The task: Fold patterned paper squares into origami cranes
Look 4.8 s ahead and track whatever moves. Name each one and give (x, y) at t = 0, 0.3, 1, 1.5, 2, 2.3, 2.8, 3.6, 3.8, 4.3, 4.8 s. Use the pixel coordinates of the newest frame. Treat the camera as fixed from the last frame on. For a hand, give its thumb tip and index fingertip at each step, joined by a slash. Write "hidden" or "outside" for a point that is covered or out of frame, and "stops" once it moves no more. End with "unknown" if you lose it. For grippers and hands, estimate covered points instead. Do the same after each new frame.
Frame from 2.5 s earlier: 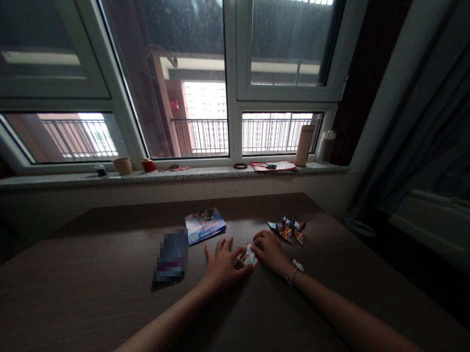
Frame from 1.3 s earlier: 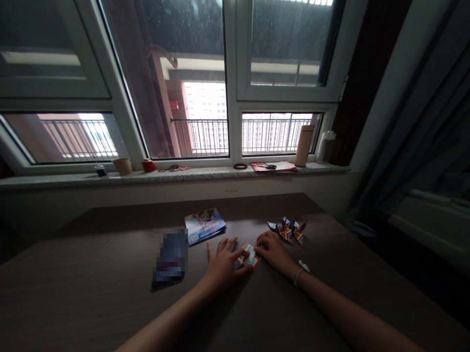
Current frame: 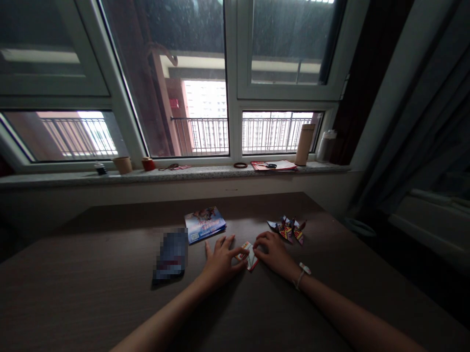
right hand: (255, 249)/(253, 249) (254, 251)/(253, 249) (253, 257)/(253, 249) (253, 258)/(253, 249) (252, 260)/(253, 248) (251, 262)/(253, 248) (251, 265)/(253, 248) (252, 255)/(253, 250) (254, 253)/(253, 249) (253, 261)/(254, 249) (250, 270)/(252, 248)

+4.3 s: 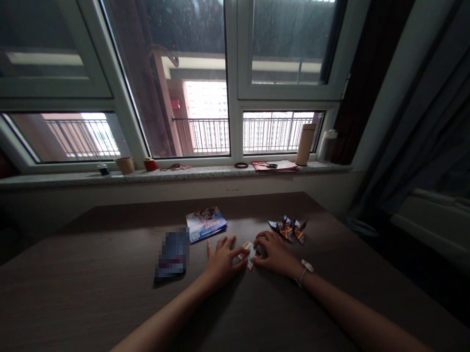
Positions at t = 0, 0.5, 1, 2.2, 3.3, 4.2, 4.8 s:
right hand: (253, 261)/(254, 248) (251, 269)/(253, 248) (254, 256)/(255, 247) (254, 248)/(254, 247) (251, 270)/(253, 248) (253, 258)/(254, 247) (252, 262)/(254, 248)

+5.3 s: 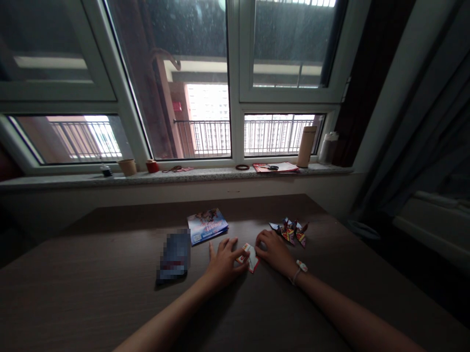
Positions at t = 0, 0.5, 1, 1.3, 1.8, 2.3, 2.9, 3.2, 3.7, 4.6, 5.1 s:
right hand: (256, 247)/(257, 248) (255, 250)/(253, 250) (254, 252)/(251, 252) (255, 253)/(252, 251) (255, 252)/(255, 252) (255, 248)/(255, 251) (254, 258)/(255, 251) (253, 266)/(254, 251) (253, 272)/(254, 250) (264, 254)/(250, 254) (256, 258)/(251, 249)

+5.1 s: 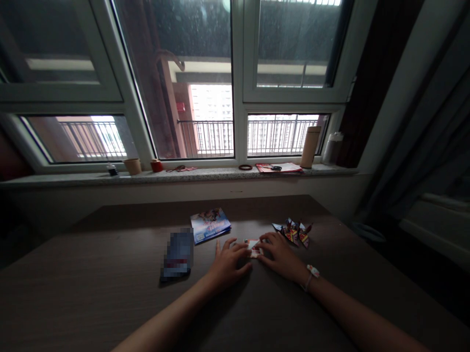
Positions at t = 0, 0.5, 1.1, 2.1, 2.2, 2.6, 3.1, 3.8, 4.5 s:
right hand: (259, 258)/(254, 249) (264, 247)/(262, 246) (264, 245)/(261, 245) (263, 244)/(259, 237) (263, 245)/(260, 238) (261, 247)/(259, 249) (258, 252)/(255, 252) (261, 252)/(253, 252) (259, 249)/(253, 246)

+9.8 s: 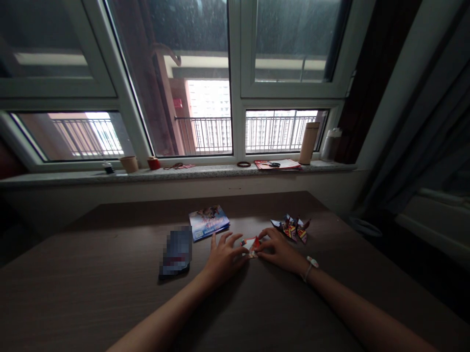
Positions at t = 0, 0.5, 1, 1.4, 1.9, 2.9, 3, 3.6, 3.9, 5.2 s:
right hand: (257, 254)/(255, 253) (256, 244)/(252, 239) (256, 245)/(257, 245) (256, 245)/(257, 245) (255, 244)/(258, 245) (256, 252)/(253, 251) (255, 256)/(252, 253) (261, 248)/(257, 246) (262, 246)/(258, 244) (260, 243)/(258, 244)

